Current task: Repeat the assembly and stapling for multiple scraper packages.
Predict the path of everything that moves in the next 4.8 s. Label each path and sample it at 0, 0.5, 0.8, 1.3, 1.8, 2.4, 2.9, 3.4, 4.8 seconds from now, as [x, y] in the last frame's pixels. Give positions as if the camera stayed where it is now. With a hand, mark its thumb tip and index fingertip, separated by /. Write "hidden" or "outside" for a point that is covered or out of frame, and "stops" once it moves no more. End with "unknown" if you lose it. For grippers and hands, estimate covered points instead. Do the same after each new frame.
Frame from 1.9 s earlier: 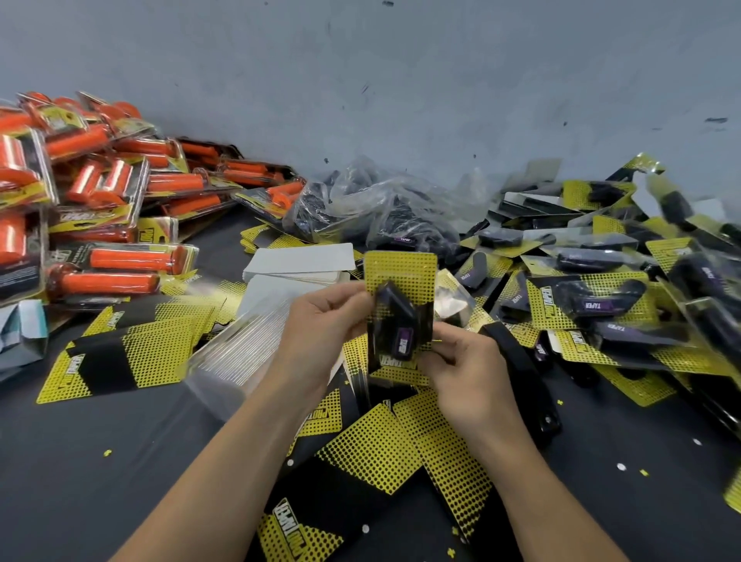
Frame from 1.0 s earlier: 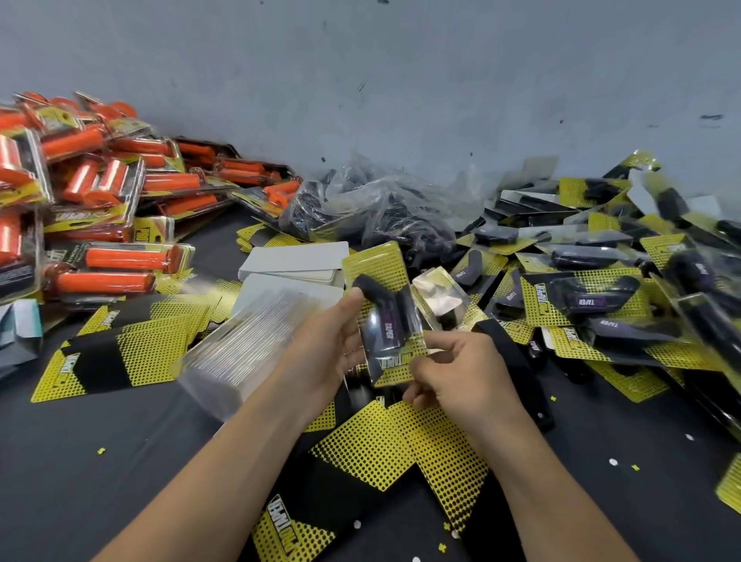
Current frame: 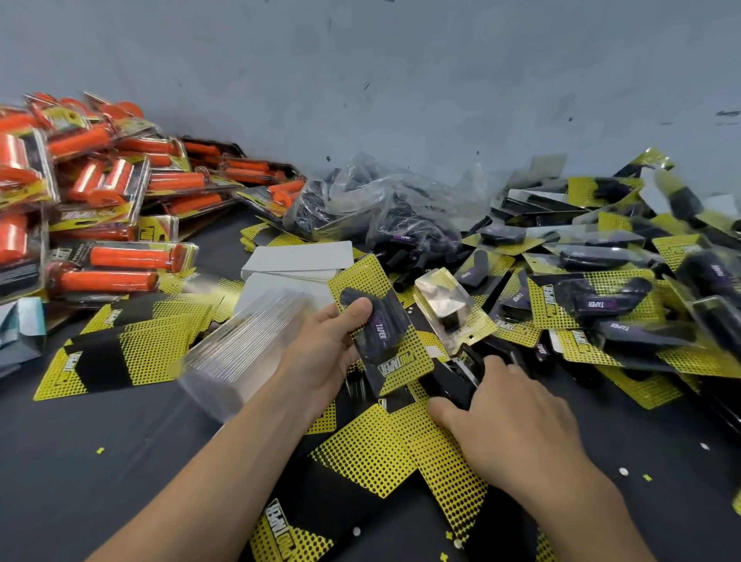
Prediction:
yellow carded scraper package: [380, 324] [358, 292] [359, 289] [361, 289] [375, 296] [375, 297] [374, 306] [389, 326] [455, 311]
black stapler: [463, 377] [413, 381] [417, 373] [419, 372] [418, 371] [425, 368] [467, 395] hidden hidden
left hand: [368, 304]/[380, 303] [333, 279]/[356, 272] [351, 281]/[364, 271] [351, 291]/[367, 274] [364, 296]/[383, 287] [368, 296]/[386, 285] [361, 298]/[372, 294] [384, 310]/[398, 307] [441, 309]/[443, 292]
right hand: [426, 388]/[478, 370] [394, 432]/[407, 356] [395, 419]/[412, 357] [399, 421]/[414, 354] [395, 410]/[404, 347] [403, 397]/[405, 359] [433, 381]/[445, 351] [417, 354]/[423, 327] [494, 319]/[476, 306]

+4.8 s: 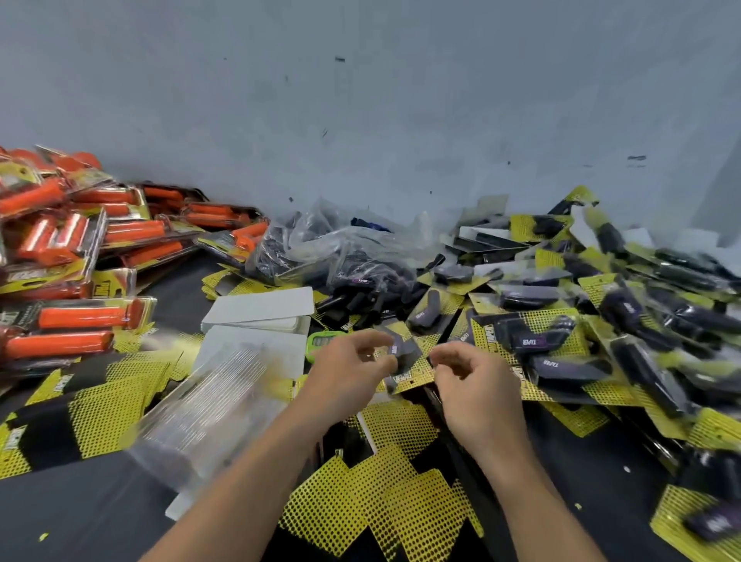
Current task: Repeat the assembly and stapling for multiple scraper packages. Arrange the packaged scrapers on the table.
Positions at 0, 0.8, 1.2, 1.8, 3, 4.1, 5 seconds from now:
bunch of loose black scrapers: [353, 307] [353, 307] [353, 307] [353, 307] [353, 307] [353, 307] [386, 309]
heap of yellow scraper packages: [585, 319] [629, 285] [624, 274] [620, 295] [642, 316] [627, 317] [607, 308]
left hand: [393, 355]/[395, 338] [537, 329]/[530, 299] [491, 312]/[506, 313] [385, 342]/[393, 335] stops
right hand: [440, 364]/[423, 353] [600, 331]/[593, 340] [508, 295]/[502, 271] [582, 284]/[579, 271] [492, 312]/[486, 279] [455, 325]/[465, 289] [414, 318]/[424, 328]

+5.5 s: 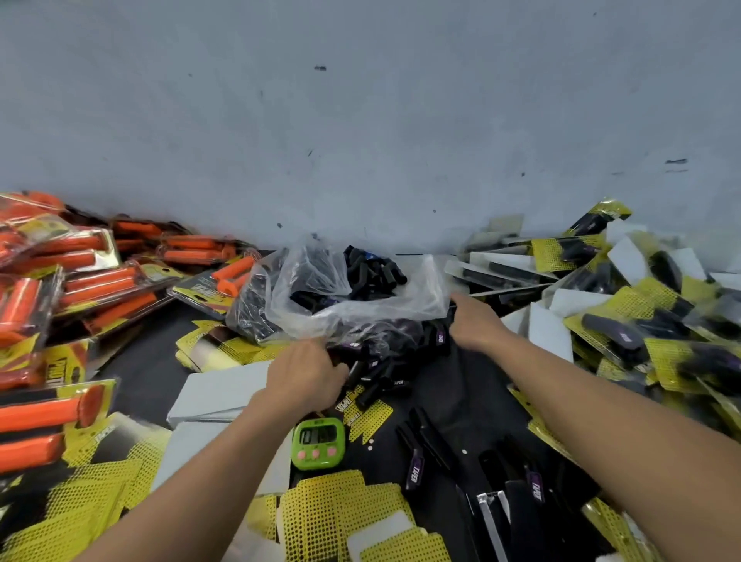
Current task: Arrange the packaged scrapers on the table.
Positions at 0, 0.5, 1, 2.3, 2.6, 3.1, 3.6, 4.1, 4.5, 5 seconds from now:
black stapler: [509, 521] [509, 521] [509, 521] [528, 541] outside outside stops
clear plastic blister shell: hidden hidden hidden hidden hidden hidden hidden hidden [185, 549] outside
bunch of loose black scrapers: [388, 359] [407, 351] [438, 374] [427, 453] stops
stack of clear blister shells: [163, 544] [163, 544] [163, 544] [163, 544] [163, 544] [167, 521] [225, 531] [222, 524] [219, 556] outside
left hand: [344, 361]/[325, 354] [402, 384]/[378, 346] [439, 412]/[425, 357] outside/[361, 524] outside outside/[156, 547] outside outside outside [315, 561]/[317, 561]
right hand: [451, 327]/[442, 308] [435, 330]/[438, 324] [460, 371]/[457, 357] outside/[561, 544] outside outside outside outside outside outside

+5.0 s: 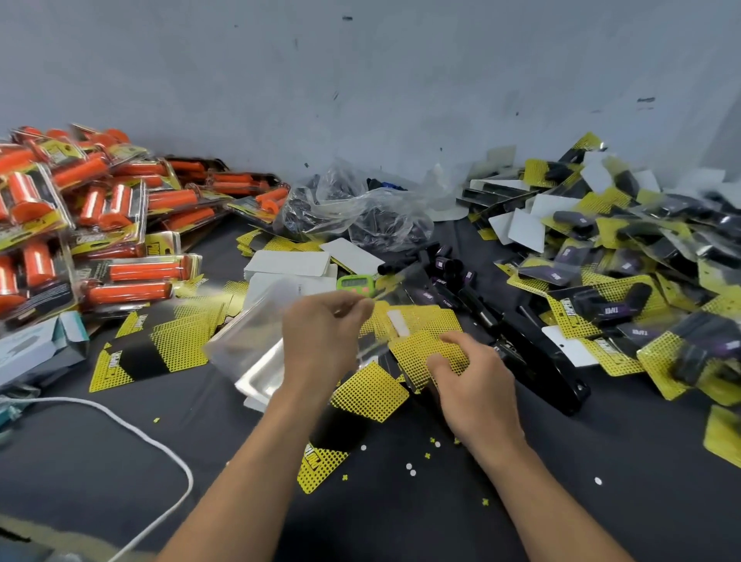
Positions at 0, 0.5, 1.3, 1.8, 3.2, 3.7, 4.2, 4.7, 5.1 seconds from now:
clear plastic blister shell: [388, 299] [410, 271] [381, 299] [379, 295] [391, 295] [379, 297] [402, 290] [411, 285] [370, 283]
black angled scraper with purple label: hidden hidden [444, 294] [444, 266] [384, 294] [367, 289] [394, 306] [403, 297] [357, 274]
left hand: [369, 299]/[370, 297] [378, 262]/[384, 249] [357, 263]/[390, 279] [348, 268]/[391, 285] [360, 268]/[406, 281] [343, 264]/[397, 275] [388, 270]/[425, 290] [414, 331]/[432, 285] [379, 312]/[376, 279]
right hand: [433, 353]/[440, 328] [453, 284]/[451, 280] [444, 306]/[438, 289] [453, 276]/[456, 256] [399, 310]/[404, 268] [403, 300]/[405, 260] [408, 310]/[404, 279] [423, 295]/[419, 265] [406, 334]/[413, 323]

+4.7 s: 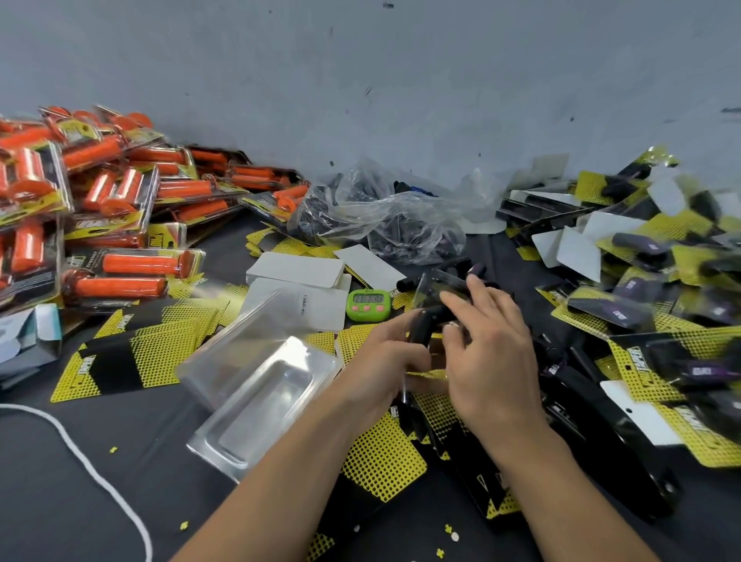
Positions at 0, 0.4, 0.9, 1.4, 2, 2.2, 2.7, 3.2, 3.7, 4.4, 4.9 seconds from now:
clear plastic blister shell: [435, 311] [385, 302] [381, 300] [387, 294] [386, 288] [396, 279] [400, 287] [416, 292] [422, 293] [425, 291] [418, 302]
black angled scraper with purple label: [424, 324] [370, 290] [368, 289] [376, 286] [372, 277] [376, 273] [378, 275] [398, 286] [407, 293] [413, 291] hidden
yellow backing card with white reverse: hidden [468, 426] [469, 422] [460, 410] [476, 327] [443, 367] [435, 393] [442, 391] [449, 391] [447, 387] [434, 350]
left hand: [435, 370]/[462, 314] [392, 339]/[393, 298] [389, 331]/[380, 295] [384, 316]/[379, 289] [380, 301]/[382, 303] [391, 303]/[389, 307] [394, 303]/[392, 311] [397, 314]/[393, 298] [399, 331]/[404, 309] [410, 345]/[387, 275] [403, 321]/[395, 312]
right hand: [449, 325]/[447, 287] [424, 372]/[433, 357] [442, 381]/[455, 365] [440, 376]/[468, 375] [495, 324]/[478, 327] [458, 304]/[461, 309] [439, 330]/[434, 349] [460, 330]/[454, 357] [466, 327]/[462, 360] [436, 339]/[441, 357] [435, 373]/[424, 354]

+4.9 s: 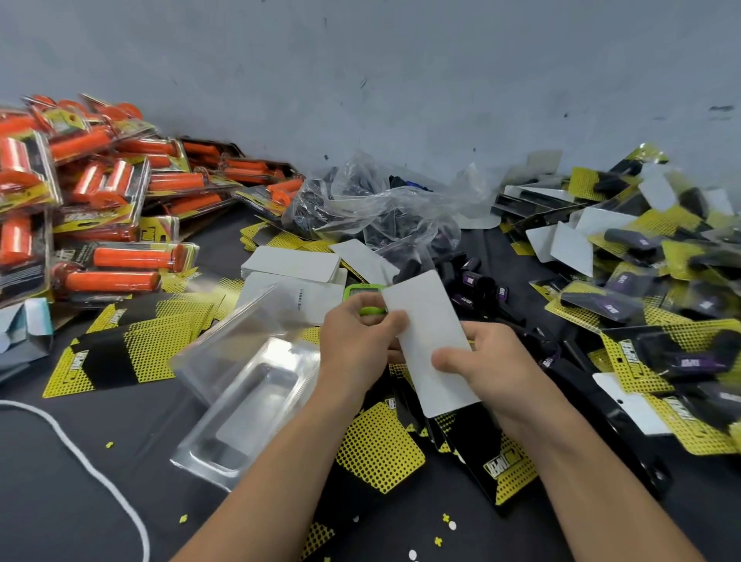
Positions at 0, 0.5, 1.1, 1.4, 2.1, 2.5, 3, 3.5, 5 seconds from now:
black stapler: [611, 426] [611, 426] [611, 426] [611, 426] [611, 426] [553, 405] [563, 377] [468, 376] [485, 378]
clear plastic blister shell: [415, 295] [419, 307] [413, 309] [399, 313] [403, 312] [406, 312] [401, 299] [400, 275] [431, 295]
black angled scraper with purple label: hidden hidden [413, 318] [402, 309] [406, 306] [410, 306] [402, 293] [395, 276] [429, 293]
yellow backing card with white reverse: [431, 343] [421, 310] [408, 309] [397, 313] [403, 312] [406, 312] [401, 299] [400, 275] [431, 292]
left hand: [399, 315]/[391, 306] [406, 307]/[404, 327] [406, 290]/[421, 301] [403, 312]/[390, 303] [410, 316]/[374, 300] [415, 314]/[372, 293] [399, 303]/[371, 293] [393, 288]/[399, 266] [426, 311]/[420, 287]
right hand: [431, 365]/[420, 347] [426, 342]/[423, 357] [406, 366]/[417, 365] [410, 355]/[439, 355] [559, 298]/[550, 290] [525, 348]/[542, 405] [509, 382]/[523, 359] [424, 406]/[445, 334] [440, 373]/[443, 351]

